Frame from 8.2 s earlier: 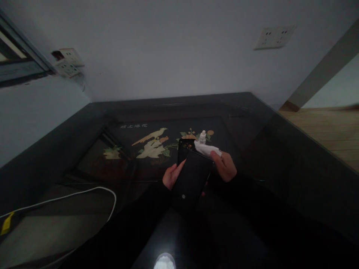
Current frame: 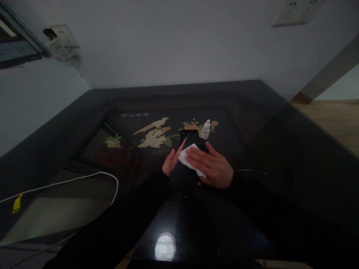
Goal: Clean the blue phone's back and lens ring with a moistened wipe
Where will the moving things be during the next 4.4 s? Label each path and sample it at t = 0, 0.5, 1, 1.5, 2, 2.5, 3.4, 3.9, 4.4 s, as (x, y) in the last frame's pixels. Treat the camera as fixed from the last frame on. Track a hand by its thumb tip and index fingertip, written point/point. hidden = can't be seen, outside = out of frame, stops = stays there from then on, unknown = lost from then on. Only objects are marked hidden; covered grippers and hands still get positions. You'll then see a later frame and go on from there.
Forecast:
blue smartphone: (189, 165) (192, 167) (190, 161) (181, 155) (182, 154) (183, 155) (176, 152) (176, 160) (170, 166)
white wipe: (191, 159) (187, 160) (185, 168) (197, 171) (214, 146) (209, 152) (188, 169) (191, 185) (214, 142)
left hand: (175, 146)/(185, 141) (174, 146)/(188, 144) (169, 144)/(185, 140) (165, 144)/(182, 140) (171, 147)/(174, 136) (173, 148)/(174, 136) (166, 143)/(169, 134) (167, 143)/(181, 143) (171, 150)/(187, 155)
right hand: (196, 175)/(185, 159) (194, 175)/(182, 160) (193, 183)/(180, 167) (210, 188)/(191, 169) (220, 146)/(211, 147) (212, 155)/(202, 146) (195, 183)/(182, 166) (204, 197)/(184, 179) (221, 141)/(213, 150)

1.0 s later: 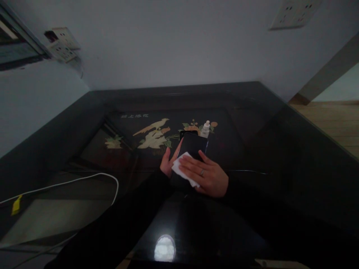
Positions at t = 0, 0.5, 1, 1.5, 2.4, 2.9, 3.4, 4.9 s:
blue smartphone: (190, 162) (181, 157) (182, 156) (183, 156) (176, 154) (176, 161) (170, 167) (180, 162)
white wipe: (185, 169) (196, 172) (213, 147) (208, 153) (188, 170) (191, 186) (214, 143) (191, 173)
left hand: (169, 145)/(184, 141) (165, 145)/(182, 141) (171, 149)/(174, 137) (173, 149)/(174, 137) (166, 145)/(169, 136) (167, 145)/(181, 144) (171, 151)/(187, 156) (165, 148)/(184, 145)
right hand: (192, 184)/(180, 168) (209, 189)/(191, 171) (219, 147)/(211, 149) (211, 156)/(201, 148) (195, 184)/(182, 168) (203, 198)/(183, 180) (220, 143)/(212, 151) (199, 189)/(186, 172)

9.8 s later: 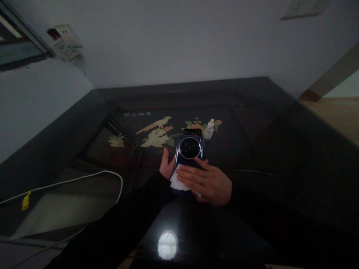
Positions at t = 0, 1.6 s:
white wipe: (182, 180) (192, 193)
right hand: (191, 191)/(177, 180) (201, 197)/(186, 189)

